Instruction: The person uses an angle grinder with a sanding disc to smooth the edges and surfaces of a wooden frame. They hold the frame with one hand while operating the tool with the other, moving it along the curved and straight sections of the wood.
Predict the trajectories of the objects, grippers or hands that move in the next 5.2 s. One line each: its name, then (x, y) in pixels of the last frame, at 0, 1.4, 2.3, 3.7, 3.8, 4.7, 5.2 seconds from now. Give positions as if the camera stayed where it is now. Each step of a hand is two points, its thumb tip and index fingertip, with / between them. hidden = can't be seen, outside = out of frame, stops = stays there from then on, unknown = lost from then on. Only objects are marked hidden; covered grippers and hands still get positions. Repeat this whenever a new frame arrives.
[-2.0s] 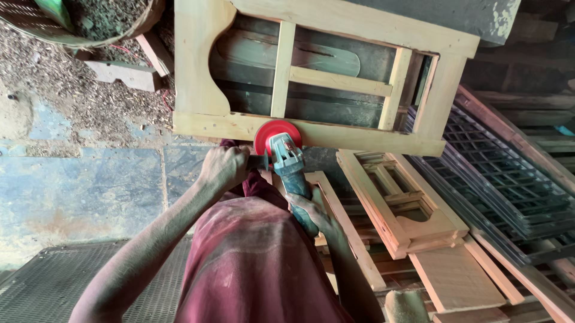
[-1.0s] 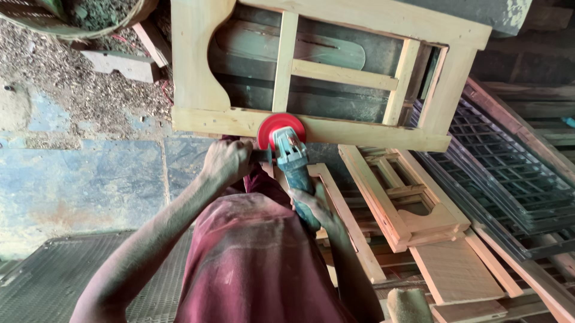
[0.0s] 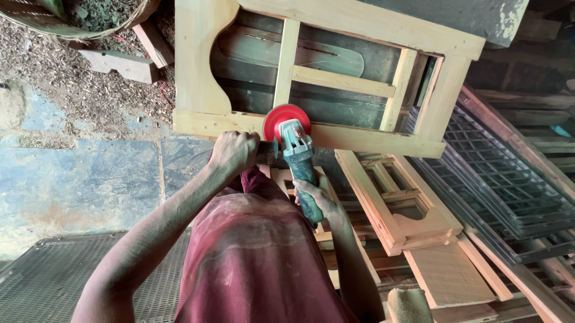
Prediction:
teal angle grinder with red disc: (298, 153) (302, 110) (302, 75) (304, 71) (305, 73) (299, 108) (296, 133)
left hand: (252, 147)/(249, 145) (258, 102)/(250, 98) (258, 66)/(251, 68) (256, 57)/(251, 57) (254, 55)/(250, 58) (251, 89)/(246, 90) (249, 117)/(242, 117)
right hand: (296, 183)/(296, 179) (300, 142)/(300, 143) (299, 103)/(298, 119) (316, 85)/(300, 104) (315, 86)/(301, 107) (306, 122)/(294, 139) (303, 151)/(293, 162)

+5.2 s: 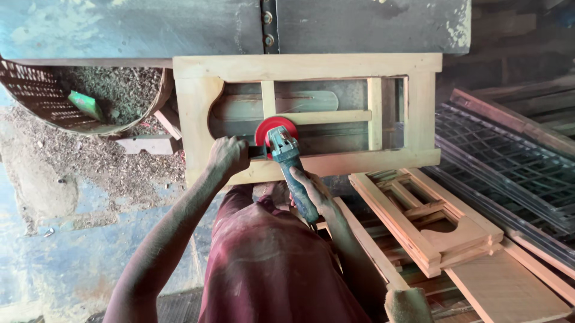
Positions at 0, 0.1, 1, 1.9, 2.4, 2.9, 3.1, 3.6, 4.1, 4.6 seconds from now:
teal angle grinder with red disc: (287, 157) (287, 159) (283, 181) (289, 105) (287, 107) (292, 133) (294, 142) (299, 171) (312, 189) (295, 193)
left hand: (245, 153)/(240, 154) (246, 156)/(240, 158) (247, 187)/(236, 183) (250, 102)/(248, 104) (251, 106)/(248, 106) (251, 133)/(249, 134) (255, 143)/(250, 145) (258, 177)/(255, 176) (272, 192)/(268, 191) (257, 202)/(253, 197)
right hand: (295, 170)/(290, 183) (294, 172)/(291, 187) (292, 196)/(290, 207) (297, 111)/(292, 132) (296, 113)/(290, 135) (300, 142)/(295, 161) (302, 154)/(297, 170) (308, 184)/(303, 199) (315, 207)/(316, 216) (302, 211)/(303, 217)

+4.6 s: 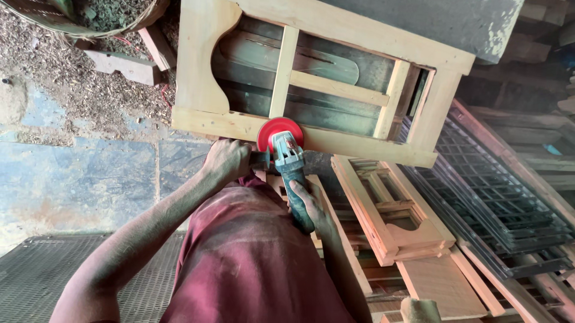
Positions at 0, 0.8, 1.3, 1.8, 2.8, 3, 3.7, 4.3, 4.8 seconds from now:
teal angle grinder with red disc: (289, 164) (289, 151) (292, 136) (300, 114) (300, 79) (297, 92) (286, 160) (295, 176) (289, 158)
left hand: (247, 163)/(244, 158) (256, 152)/(240, 145) (247, 126)/(243, 127) (256, 100)/(252, 102) (252, 68)/(247, 69) (250, 83)/(247, 83) (241, 152)/(236, 151) (262, 175)/(245, 168) (256, 159)/(241, 150)
right hand: (294, 184)/(291, 190) (294, 170)/(289, 182) (298, 153)/(292, 166) (304, 126)/(297, 141) (306, 92)/(295, 112) (302, 106)/(291, 123) (294, 176)/(286, 188) (301, 196)/(295, 204) (296, 177)/(292, 188)

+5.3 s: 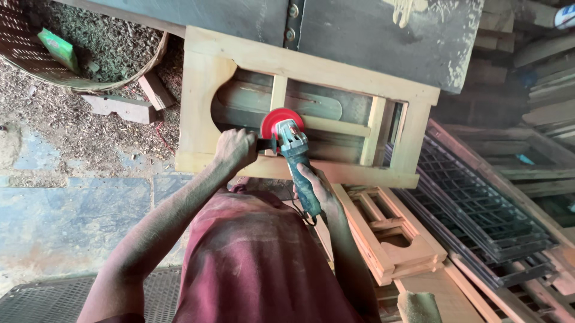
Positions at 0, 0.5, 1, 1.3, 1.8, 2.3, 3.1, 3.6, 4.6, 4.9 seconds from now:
teal angle grinder with red disc: (295, 151) (312, 147) (356, 152) (362, 151) (325, 140) (381, 144) (365, 144) (343, 138) (386, 148) (328, 139)
left hand: (253, 143)/(249, 145) (269, 146)/(266, 147) (315, 151)/(312, 154) (326, 154)/(315, 150) (281, 148)/(278, 151) (341, 142)/(339, 144) (325, 146)/(321, 149) (299, 144)/(299, 148) (345, 148)/(343, 151) (283, 151)/(279, 157)
right hand: (301, 166)/(294, 175) (322, 161)/(315, 172) (369, 165)/(361, 175) (373, 162)/(364, 170) (342, 150)/(339, 166) (393, 156)/(381, 167) (376, 157)/(368, 166) (357, 150)/(350, 161) (398, 159)/(389, 169) (346, 152)/(342, 162)

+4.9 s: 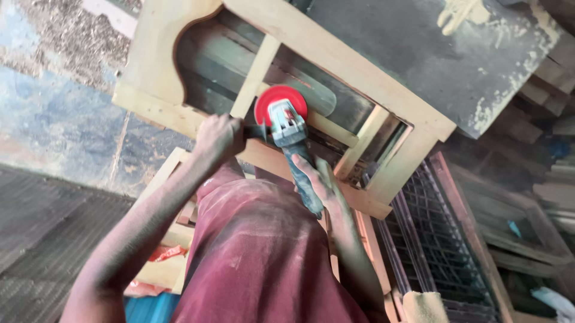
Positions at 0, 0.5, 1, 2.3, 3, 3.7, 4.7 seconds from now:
teal angle grinder with red disc: (290, 136) (345, 170) (335, 160) (330, 155) (368, 182) (369, 189) (383, 164)
left hand: (239, 130)/(233, 135) (300, 156)/(295, 159) (289, 148)/(285, 152) (280, 141)/(276, 145) (323, 161)/(318, 166) (326, 166)/(320, 169) (348, 130)/(342, 132)
right hand: (297, 159)/(295, 167) (347, 190)/(340, 197) (339, 181)/(332, 187) (337, 176)/(329, 181) (373, 202)/(361, 206) (372, 210)/(358, 212) (389, 179)/(369, 184)

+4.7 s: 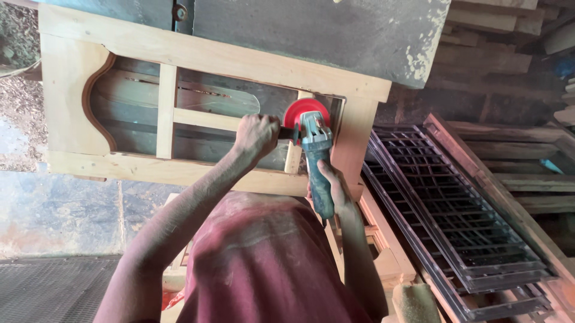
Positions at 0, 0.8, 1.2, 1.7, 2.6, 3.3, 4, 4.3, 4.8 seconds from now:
teal angle grinder with red disc: (316, 145) (317, 143) (316, 123) (310, 129) stops
left hand: (272, 125)/(269, 128) (273, 125)/(270, 127) (270, 104)/(265, 107) (266, 111)/(261, 115) (269, 120)/(264, 120) (269, 115)/(263, 117) (267, 118)/(261, 118) (265, 119)/(260, 120) (270, 118)/(263, 120)
right hand: (321, 159)/(310, 170) (321, 158)/(313, 169) (320, 140)/(312, 153) (314, 146)/(307, 159) stops

